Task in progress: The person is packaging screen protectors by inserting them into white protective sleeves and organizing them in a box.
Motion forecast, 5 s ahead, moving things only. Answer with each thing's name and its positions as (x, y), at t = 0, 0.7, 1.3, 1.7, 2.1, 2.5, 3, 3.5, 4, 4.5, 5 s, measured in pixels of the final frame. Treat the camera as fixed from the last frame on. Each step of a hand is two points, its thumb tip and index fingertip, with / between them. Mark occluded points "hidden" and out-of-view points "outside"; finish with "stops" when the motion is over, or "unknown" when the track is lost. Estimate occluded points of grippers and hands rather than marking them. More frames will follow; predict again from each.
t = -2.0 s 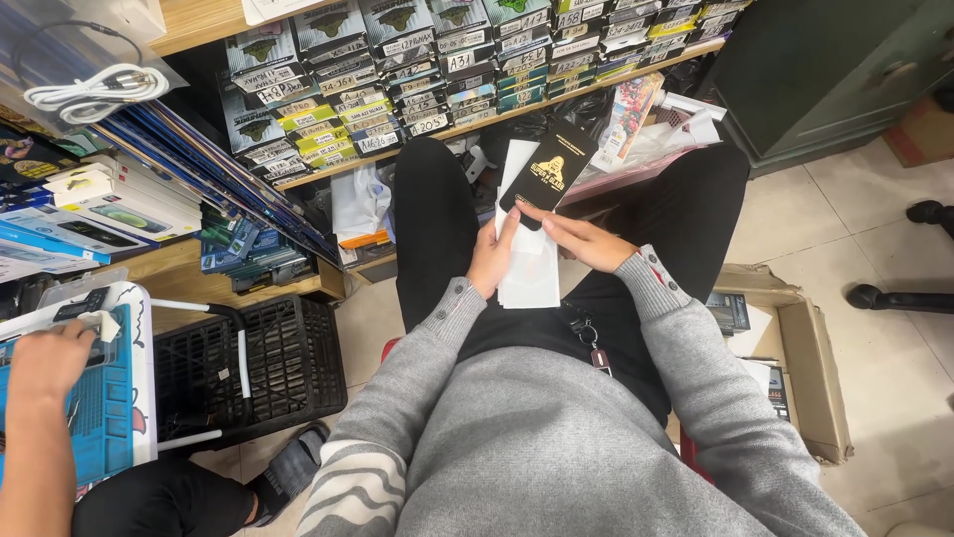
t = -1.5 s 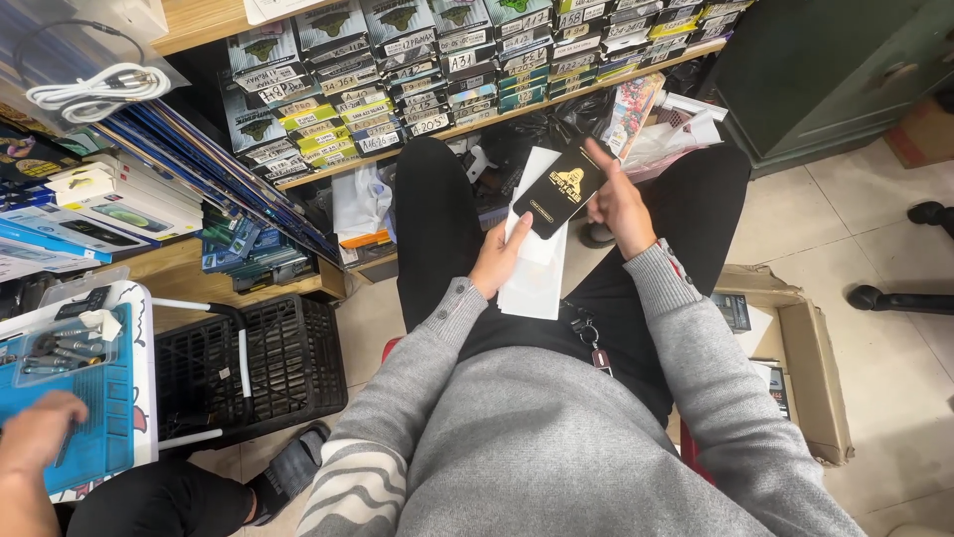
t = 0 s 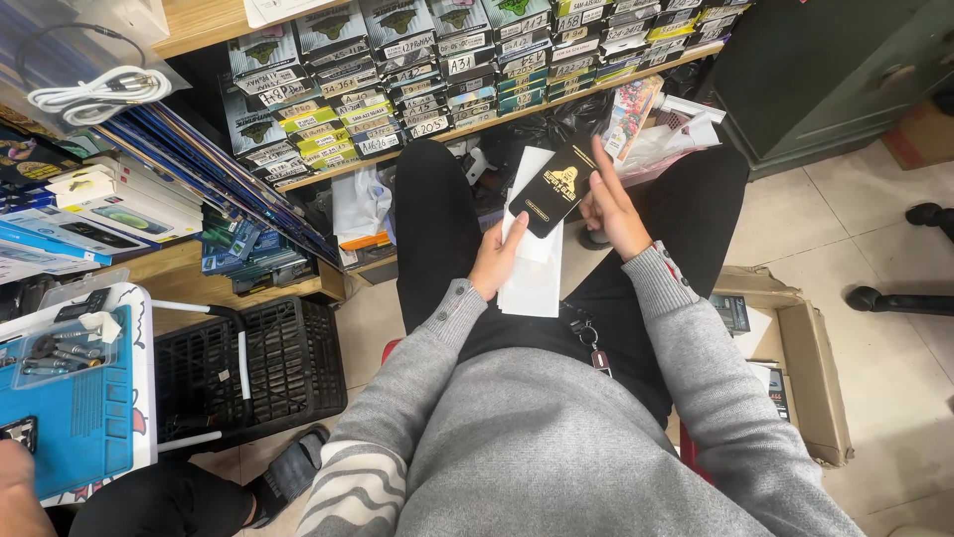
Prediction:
black screen protector with gold logo: (562, 182) (546, 173) (562, 184) (558, 180) (558, 179) (570, 190) (564, 186) (565, 185) (562, 185) (545, 174) (543, 172)
right hand: (596, 176)/(594, 141) (552, 218)/(532, 218) (587, 181)/(590, 142) (540, 222)/(526, 191) (549, 216)/(532, 191) (605, 168)/(603, 134) (547, 210)/(537, 176) (554, 205)/(531, 202) (599, 168)/(598, 135) (538, 220)/(523, 191) (545, 232)/(527, 228)

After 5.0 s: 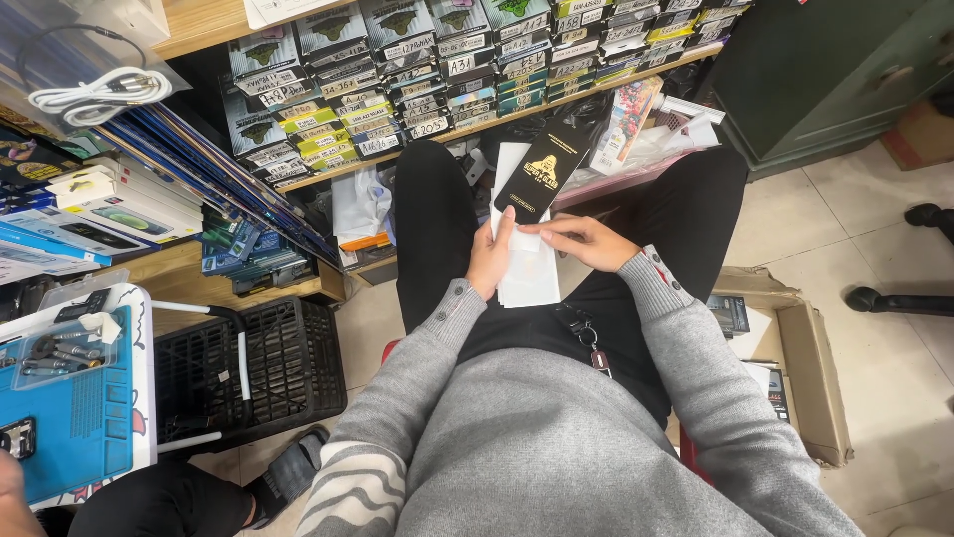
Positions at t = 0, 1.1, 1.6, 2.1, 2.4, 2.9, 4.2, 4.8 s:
black screen protector with gold logo: (543, 173) (559, 182) (557, 181) (560, 184) (552, 180) (546, 175) (564, 188) (565, 188)
right hand: (545, 233)/(527, 229) (546, 207)/(541, 166) (557, 201)/(537, 178) (589, 175)/(595, 135) (547, 212)/(540, 170) (546, 222)/(525, 219) (541, 223)/(519, 205) (595, 171)/(563, 175)

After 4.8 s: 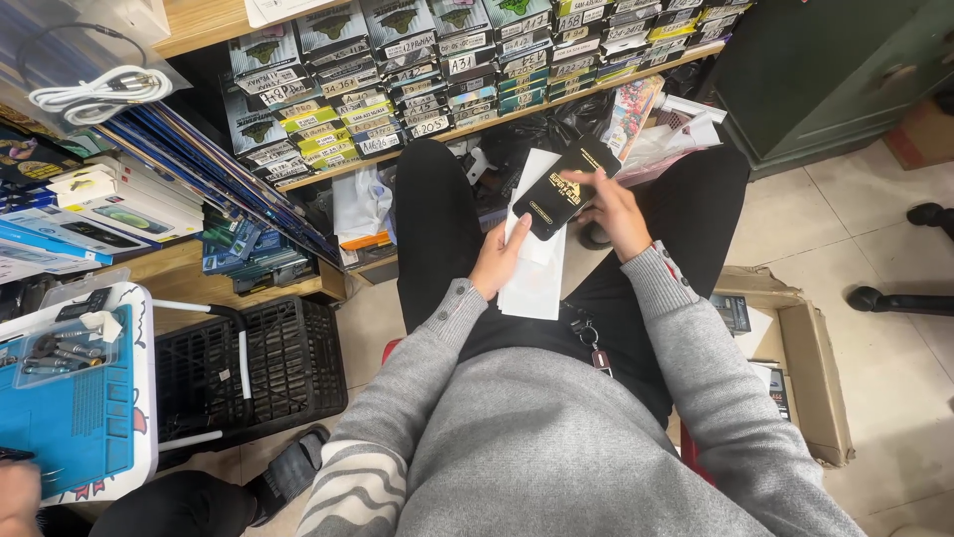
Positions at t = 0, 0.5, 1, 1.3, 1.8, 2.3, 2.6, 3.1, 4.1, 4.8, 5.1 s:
black screen protector with gold logo: (566, 186) (561, 182) (547, 174) (552, 176) (562, 183) (566, 187) (569, 188) (570, 189) (571, 188) (596, 168) (594, 156)
stack of white sleeves: (531, 282) (531, 279) (529, 275) (530, 275) (531, 280) (530, 282) (532, 284) (531, 284) (534, 282) (532, 262) (533, 262)
left hand: (537, 204)/(536, 235) (529, 208)/(530, 236) (518, 209)/(527, 230) (523, 203)/(532, 227) (531, 205)/(534, 235) (536, 205)/(536, 238) (535, 212)/(535, 242) (540, 207)/(538, 239) (511, 204)/(529, 207) (536, 217)/(534, 214) (536, 217)/(538, 216)
right hand: (597, 169)/(564, 173) (578, 181)/(583, 139) (547, 230)/(530, 218) (554, 217)/(534, 222) (600, 171)/(587, 148) (551, 208)/(541, 175) (550, 213)/(529, 209) (598, 168)/(589, 145) (581, 187)/(577, 188) (609, 167)/(601, 169) (609, 171)/(602, 172)

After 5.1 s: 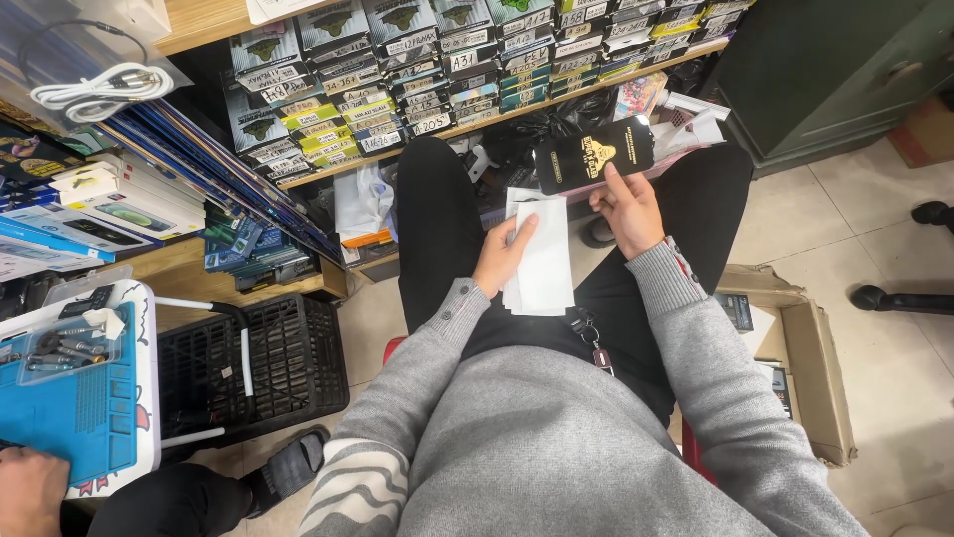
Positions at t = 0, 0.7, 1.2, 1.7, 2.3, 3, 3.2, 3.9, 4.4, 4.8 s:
black screen protector with gold logo: (595, 155) (574, 183) (563, 194) (552, 200) hidden hidden hidden hidden hidden hidden
white protective sleeve: (544, 252) (537, 265) (536, 265) (536, 264) (533, 263) (553, 249) (554, 246) (601, 186) (843, 205) (762, 368)
right hand: (610, 170)/(603, 171) (587, 179)/(579, 183) (588, 182)/(599, 150) (571, 198)/(568, 177) (559, 214)/(552, 210) (560, 206)/(557, 198) (567, 201)/(568, 180) (621, 162)/(623, 161) (886, 209)/(880, 208) (787, 378)/(792, 386)

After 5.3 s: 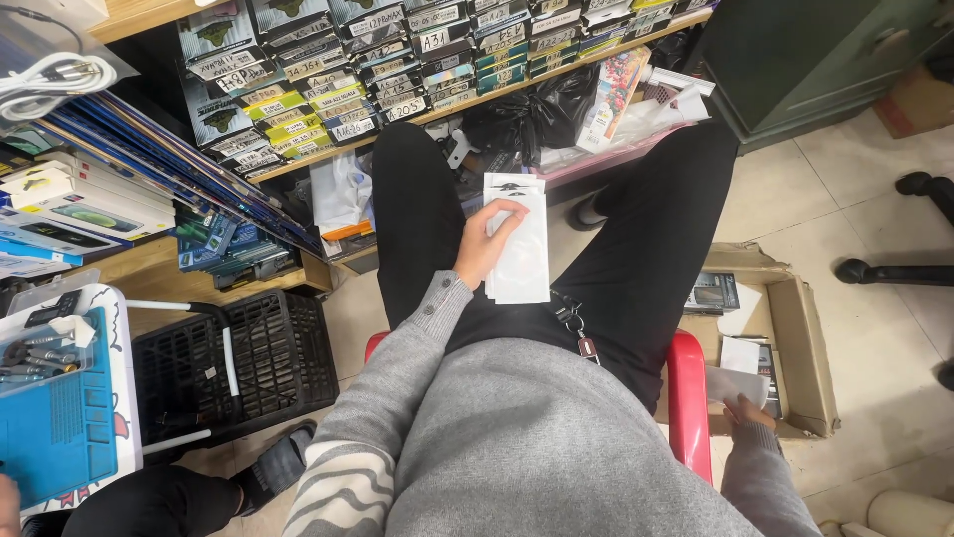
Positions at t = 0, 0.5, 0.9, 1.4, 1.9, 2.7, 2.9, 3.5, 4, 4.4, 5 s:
white protective sleeve: (735, 386) (730, 380) (716, 379) hidden hidden hidden hidden hidden hidden hidden hidden
stack of white sleeves: (517, 243) (518, 242) (519, 243) (520, 242) (515, 243) (518, 257) (516, 264) (517, 274) stops
white protective sleeve: hidden hidden hidden (532, 243) (529, 233) (532, 231) (546, 232) (555, 231) (560, 235) (552, 230) (545, 233)
left hand: (520, 214)/(527, 215) (520, 212)/(527, 208) (513, 212)/(529, 204) (523, 208)/(530, 192) (507, 198)/(513, 176) (540, 219)/(532, 201) (542, 222)/(537, 213) (544, 237)/(538, 234) (547, 241)/(543, 238) (545, 232)/(548, 232) (545, 225)/(548, 234)
right hand: (737, 395)/(750, 408) (738, 380)/(776, 397) (799, 215)/(808, 208) (548, 188)/(554, 187) (560, 185)/(559, 179) (567, 175)/(564, 175) (572, 173)/(568, 173) (594, 162)/(591, 158) (590, 155)/(585, 157) (572, 159)/(569, 155) (577, 156)/(569, 156)

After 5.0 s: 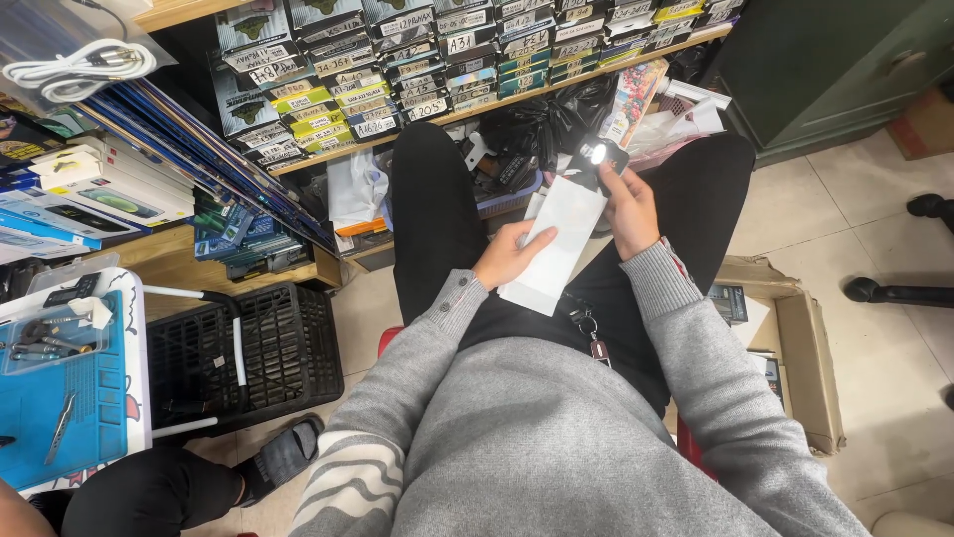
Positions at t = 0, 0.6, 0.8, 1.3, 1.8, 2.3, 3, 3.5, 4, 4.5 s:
white protective sleeve: (560, 236) (551, 229) (542, 226) (543, 236) (545, 243) (526, 227) (543, 244) (531, 230) (537, 236) (541, 239)
black HD glass screen protector with red graphic: (595, 164) (642, 148) (633, 153) (581, 179) (571, 184) (534, 162) (567, 184) (543, 163) (554, 170) (562, 175)
left hand: (561, 228)/(563, 237) (550, 222)/(552, 227) (543, 212)/(547, 221) (543, 212)/(552, 230) (553, 212)/(553, 234) (524, 197)/(531, 214) (550, 209)/(549, 234) (525, 201)/(529, 221) (537, 202)/(539, 224) (535, 212)/(536, 233)
right hand: (596, 162)/(587, 161) (657, 149)/(646, 153) (655, 148)/(646, 156) (590, 174)/(589, 174) (586, 177)/(615, 130) (544, 224)/(527, 206) (604, 166)/(608, 133) (544, 216)/(526, 197) (578, 186)/(557, 178) (575, 188)/(566, 158)

